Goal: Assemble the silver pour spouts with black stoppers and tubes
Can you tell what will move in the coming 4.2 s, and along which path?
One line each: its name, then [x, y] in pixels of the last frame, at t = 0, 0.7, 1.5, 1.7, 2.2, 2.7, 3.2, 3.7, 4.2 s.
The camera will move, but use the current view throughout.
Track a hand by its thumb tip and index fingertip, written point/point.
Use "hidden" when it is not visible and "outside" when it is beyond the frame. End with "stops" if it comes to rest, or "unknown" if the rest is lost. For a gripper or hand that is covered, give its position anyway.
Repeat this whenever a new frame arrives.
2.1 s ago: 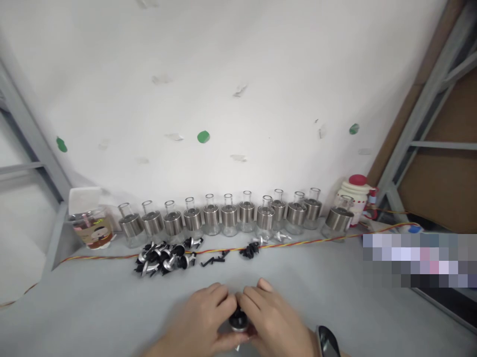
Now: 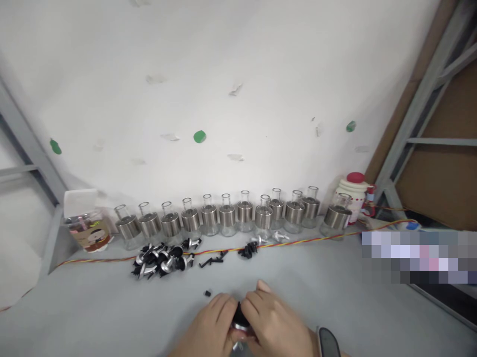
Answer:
silver pour spout with black stopper: [240, 322] [192, 262] [219, 289] [226, 301] [222, 311] [222, 306] [234, 302] [230, 292] [208, 281]
small black spout tip: [208, 294] [208, 294] [234, 292] [229, 299] [235, 299] [241, 300] [246, 300] [239, 297] [210, 266]
thin black tube piece: [218, 260] [218, 260] [218, 260] [218, 260] [218, 260] [218, 260] [224, 257] [231, 255] [253, 268]
left hand: [239, 327]/[243, 315] [194, 249]/[191, 244] [222, 272]/[227, 280] [229, 281]/[229, 304] [231, 286]/[224, 309] [228, 283]/[222, 301] [242, 317]/[236, 294] [235, 305]/[231, 285] [227, 274]/[215, 282]
right hand: [248, 324]/[245, 324] [207, 307]/[206, 285] [233, 288]/[237, 289] [228, 295]/[234, 299] [231, 307]/[227, 316] [232, 304]/[220, 298] [219, 264]/[214, 257] [235, 257]/[232, 260] [250, 258]/[254, 262]

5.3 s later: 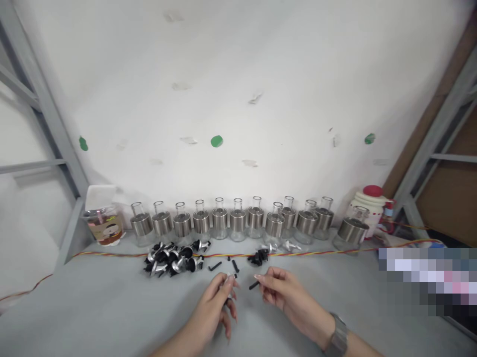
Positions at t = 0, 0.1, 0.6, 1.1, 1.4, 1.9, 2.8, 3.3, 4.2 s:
silver pour spout with black stopper: [227, 284] [227, 285] [237, 305] [242, 306] [242, 308] [242, 310] [244, 309] [245, 306] hidden
small black spout tip: [236, 276] [236, 278] [251, 294] hidden hidden hidden hidden hidden hidden
thin black tube piece: [254, 285] [256, 284] [247, 301] [246, 305] [247, 308] [247, 312] [246, 310] [251, 304] hidden
left hand: [233, 276]/[237, 287] [237, 280]/[237, 292] [249, 315]/[249, 309] [242, 317]/[253, 308] [242, 317]/[252, 307] [242, 314]/[250, 306] [240, 315]/[252, 314] [242, 301]/[245, 319] [211, 284]/[213, 282]
right hand: [259, 276]/[269, 285] [260, 276]/[271, 281] [261, 299]/[261, 290] [260, 305]/[261, 294] [260, 307]/[259, 295] [259, 307]/[257, 298] [257, 314]/[251, 287] [258, 305]/[253, 311] [258, 301]/[247, 290]

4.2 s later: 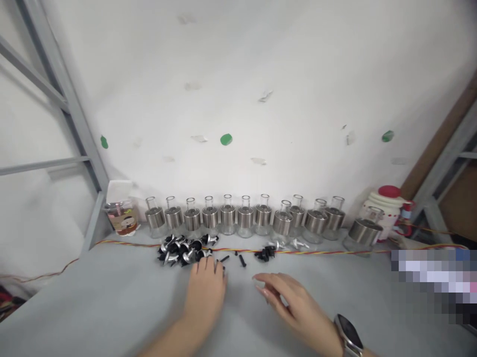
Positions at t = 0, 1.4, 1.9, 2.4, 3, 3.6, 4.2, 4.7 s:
silver pour spout: [300, 245] [300, 245] [300, 245] [300, 245] [302, 245] [263, 264] [246, 276] [250, 281]
black stopper: [260, 256] [269, 262] [284, 253] [284, 254] hidden hidden [283, 264] [271, 273]
right hand: [264, 293]/[254, 282] [270, 268]/[264, 259] [284, 255]/[277, 239] [283, 254]/[280, 250] [300, 241]/[305, 241] [269, 266]/[269, 269] [274, 258]/[270, 251] [274, 258]/[259, 261]

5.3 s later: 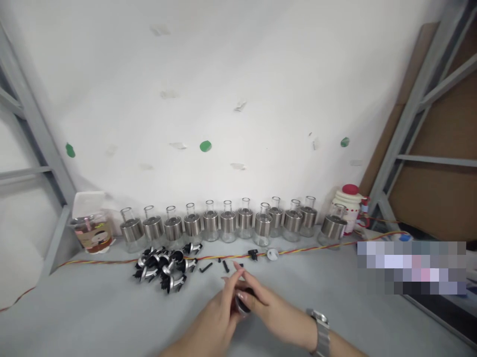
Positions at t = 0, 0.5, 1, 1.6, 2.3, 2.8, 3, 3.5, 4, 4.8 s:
silver pour spout: [239, 302] [234, 288] [235, 297] [235, 313] [236, 313] [238, 316] [236, 310] [238, 313] [239, 315] [239, 306]
black stopper: [242, 300] [234, 277] [235, 287] [235, 304] [236, 305] [238, 308] [236, 302] [238, 304] [239, 305] [239, 295]
left hand: [238, 313]/[241, 271] [232, 295]/[235, 272] [237, 301]/[234, 274] [241, 319]/[235, 306] [242, 320]/[235, 309] [242, 318]/[236, 316] [240, 312]/[236, 307] [243, 316]/[237, 307] [248, 317]/[237, 310] [240, 302]/[236, 307]
right hand: [242, 290]/[232, 264] [251, 310]/[236, 262] [243, 298]/[239, 294] [240, 311]/[237, 303] [243, 315]/[238, 303] [247, 320]/[244, 312] [245, 311]/[240, 300] [241, 309]/[243, 304] [248, 312]/[245, 311] [249, 309]/[246, 300]

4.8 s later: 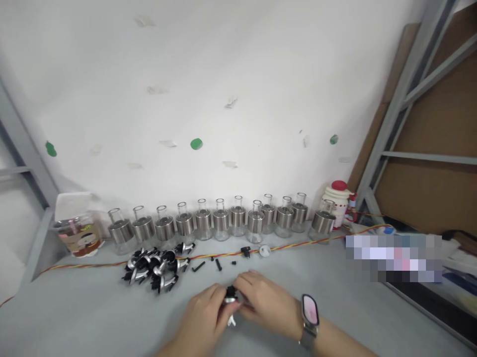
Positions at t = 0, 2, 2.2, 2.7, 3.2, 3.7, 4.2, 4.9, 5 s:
silver pour spout: [231, 303] [224, 273] [218, 275] [212, 269] [219, 276] [227, 287] [224, 278] [238, 319] [239, 322]
black stopper: [231, 293] hidden hidden hidden hidden hidden hidden [229, 319] [231, 322]
small black spout tip: [234, 263] hidden hidden hidden hidden [233, 277] [229, 271] [251, 319] [252, 326]
left hand: [232, 299]/[229, 304] [225, 277]/[221, 263] [218, 264]/[221, 263] [219, 267]/[215, 255] [229, 278]/[227, 267] [238, 290]/[237, 290] [236, 286]/[236, 291] [253, 330]/[252, 324] [253, 338]/[256, 325]
right hand: [242, 305]/[238, 297] [246, 262]/[242, 257] [253, 253]/[247, 248] [245, 260]/[237, 257] [246, 262]/[240, 260] [236, 275]/[234, 272] [235, 280]/[227, 268] [210, 267]/[205, 260] [202, 270]/[198, 262]

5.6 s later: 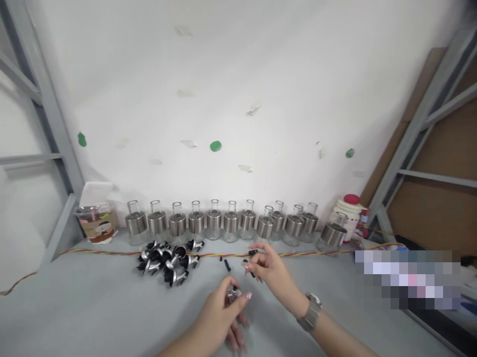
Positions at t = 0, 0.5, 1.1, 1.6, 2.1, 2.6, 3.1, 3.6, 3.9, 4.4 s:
silver pour spout: [233, 295] [233, 287] [235, 295] [237, 287] [240, 284] [242, 284] [241, 285] stops
small black spout tip: [235, 288] [236, 283] [237, 302] [242, 288] [247, 275] [249, 277] [249, 278] [250, 279] [250, 280] hidden
thin black tube piece: [249, 268] [256, 272] [246, 296] [246, 282] [244, 287] [244, 290] [243, 289] [243, 293] [243, 290] [246, 288]
left hand: [249, 293]/[244, 293] [248, 287]/[243, 279] [241, 304]/[243, 294] [240, 288]/[242, 278] [252, 296]/[247, 277] [243, 290]/[248, 279] [246, 291]/[251, 289] [248, 295]/[253, 295] [246, 293]/[250, 286] [244, 291]/[250, 293]
right hand: [242, 260]/[245, 255] [259, 263]/[258, 268] [249, 296]/[259, 282] [253, 290]/[253, 279] [260, 285]/[249, 281] [264, 292]/[250, 284] [259, 289]/[249, 286] [259, 290]/[250, 287] [259, 291]/[249, 287] [257, 288]/[251, 281]

